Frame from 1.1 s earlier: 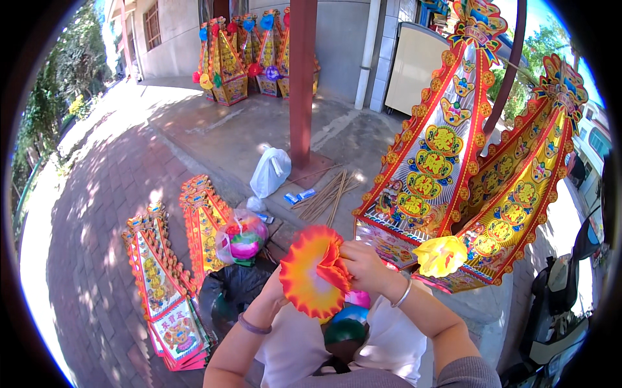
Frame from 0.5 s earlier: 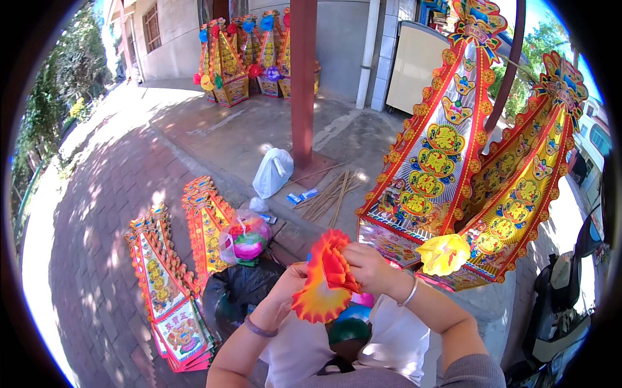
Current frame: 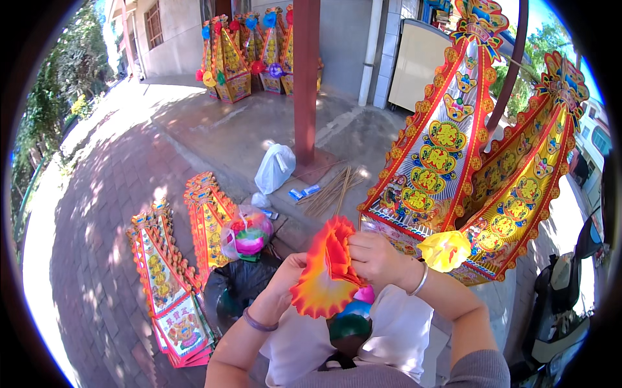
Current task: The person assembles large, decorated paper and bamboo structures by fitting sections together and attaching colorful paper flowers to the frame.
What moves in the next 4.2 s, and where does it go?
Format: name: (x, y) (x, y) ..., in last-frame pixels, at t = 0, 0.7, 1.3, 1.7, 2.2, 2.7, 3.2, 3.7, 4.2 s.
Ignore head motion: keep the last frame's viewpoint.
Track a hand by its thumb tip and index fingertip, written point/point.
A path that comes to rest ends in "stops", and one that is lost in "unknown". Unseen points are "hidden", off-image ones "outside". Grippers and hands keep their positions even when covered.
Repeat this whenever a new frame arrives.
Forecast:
red and orange paper flower: (327, 269) (343, 240) (312, 214) (325, 207) (392, 160) (469, 156) (512, 143) (485, 113) (500, 107)
left hand: (322, 266)/(327, 263) (328, 248)/(327, 245) (318, 210)/(318, 204) (327, 204)/(328, 196) (384, 173)/(387, 162) (451, 142)/(459, 129) (484, 115)/(496, 112) (472, 67)/(474, 62) (503, 66)/(501, 65)
right hand: (356, 272)/(356, 264) (338, 243)/(334, 234) (364, 210)/(357, 193) (365, 248)/(357, 232) (436, 172)/(423, 165) (488, 145)/(471, 127) (513, 119)/(497, 106) (488, 82)/(482, 80) (513, 81)/(508, 80)

